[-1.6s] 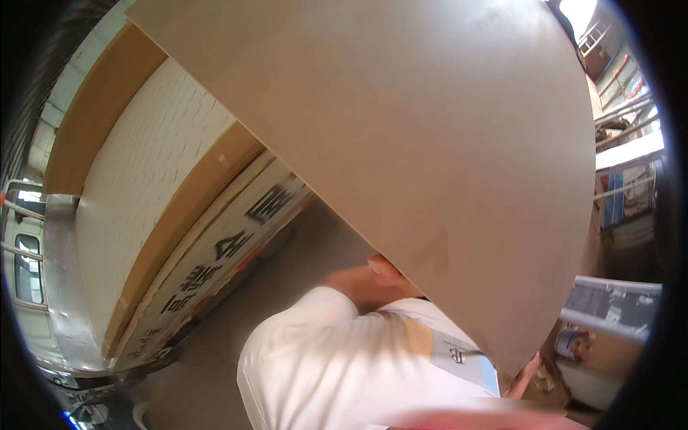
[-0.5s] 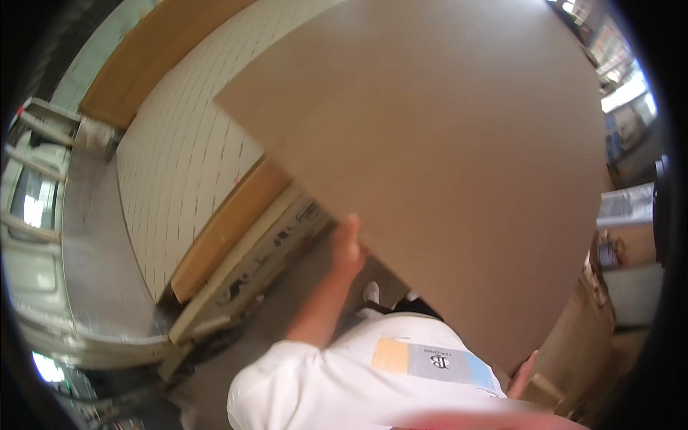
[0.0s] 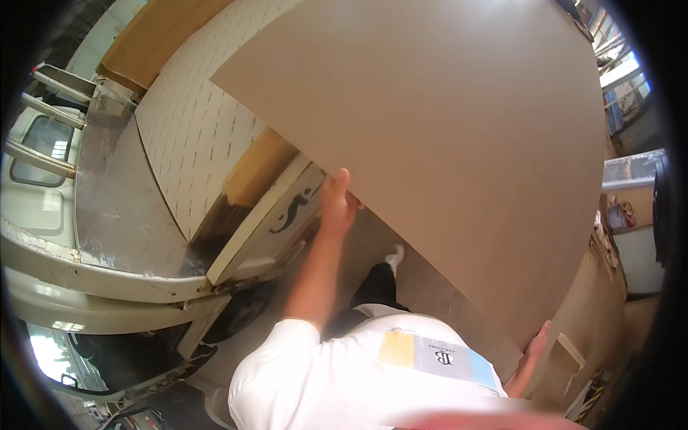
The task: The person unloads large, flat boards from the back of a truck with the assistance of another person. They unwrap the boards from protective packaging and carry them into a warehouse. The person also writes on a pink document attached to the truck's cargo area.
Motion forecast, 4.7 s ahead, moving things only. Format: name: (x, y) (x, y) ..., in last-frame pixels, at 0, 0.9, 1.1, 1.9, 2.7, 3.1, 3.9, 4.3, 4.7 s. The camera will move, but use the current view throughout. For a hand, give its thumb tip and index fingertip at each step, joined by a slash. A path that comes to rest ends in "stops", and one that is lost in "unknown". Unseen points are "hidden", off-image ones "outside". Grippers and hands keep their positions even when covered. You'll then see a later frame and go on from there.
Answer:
large flat brown board: (441, 118) (450, 150) (457, 150) (367, 188) (246, 137) (272, 105) (346, 38) (355, 28) (350, 15)
left hand: (350, 178)/(363, 174) (290, 293)/(306, 301) (338, 344)/(342, 347) (256, 282)/(266, 300) (243, 315)/(262, 324) (241, 320)/(265, 324) (260, 279)/(284, 283) (251, 256)/(280, 260) (255, 254)/(281, 257)
right hand: (548, 321)/(536, 321) (487, 398)/(476, 389) (487, 401)/(475, 396) (431, 402)/(415, 407) (268, 307)/(273, 318) (352, 236)/(348, 258) (351, 180)/(352, 206) (333, 158)/(335, 185) (335, 153)/(342, 177)

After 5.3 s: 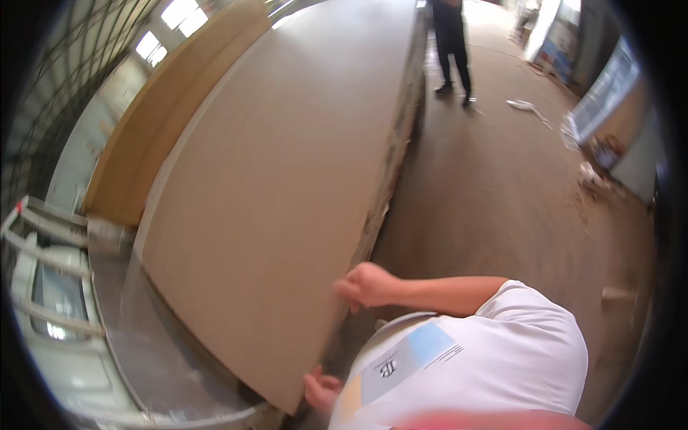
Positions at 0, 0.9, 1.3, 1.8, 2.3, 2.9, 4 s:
large flat brown board: (285, 172) (248, 174) (245, 171) (234, 159) stops
left hand: (301, 374)/(321, 368) (259, 342)/(263, 338) (243, 355)/(257, 352) (241, 344)/(247, 344) (293, 293)/(281, 286) (408, 92)/(406, 86) (393, 22)/(394, 23)
right hand: (340, 284)/(348, 298) (284, 273)/(295, 277) (290, 256)/(302, 245) (267, 263)/(278, 247) (335, 269)/(327, 257) (506, 193)/(502, 189) (524, 162)/(525, 167)

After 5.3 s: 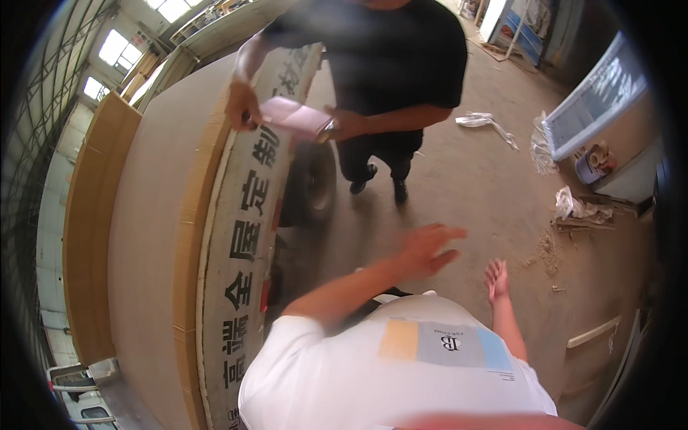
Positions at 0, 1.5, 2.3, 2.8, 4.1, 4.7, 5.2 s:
left hand: (453, 254)/(460, 237) (532, 131)/(529, 124) (476, 119)/(472, 125) (457, 135)/(457, 141) (416, 7)/(415, 10) outside outside
right hand: (505, 262)/(496, 260) (516, 106)/(524, 113) (483, 78)/(478, 94) (459, 54)/(463, 60) (463, 20)/(464, 27) outside outside

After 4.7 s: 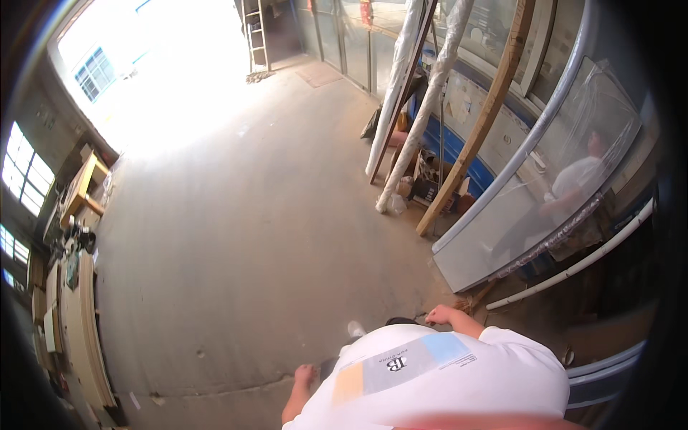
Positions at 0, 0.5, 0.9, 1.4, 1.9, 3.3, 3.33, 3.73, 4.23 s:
metal-framed glass door with green sticker: (357, 38) (357, 38) (357, 38) (357, 38) (357, 38) (374, 29) (373, 29) (370, 31) (369, 45)
left hand: (313, 364)/(316, 366) (288, 221)/(290, 224) (285, 191)/(286, 195) (270, 113)/(271, 116) (273, 104)/(273, 108) (313, 41)/(314, 43) (314, 40)/(315, 42) (327, 36)/(327, 38) (343, 40)/(344, 42)
right hand: (427, 318)/(428, 320) (393, 258)/(393, 264) (357, 142)/(357, 146) (342, 119)/(342, 124) (333, 73)/(334, 75) (337, 22)/(338, 24) (337, 22)/(338, 23) (342, 25)/(343, 26) (349, 33)/(350, 36)

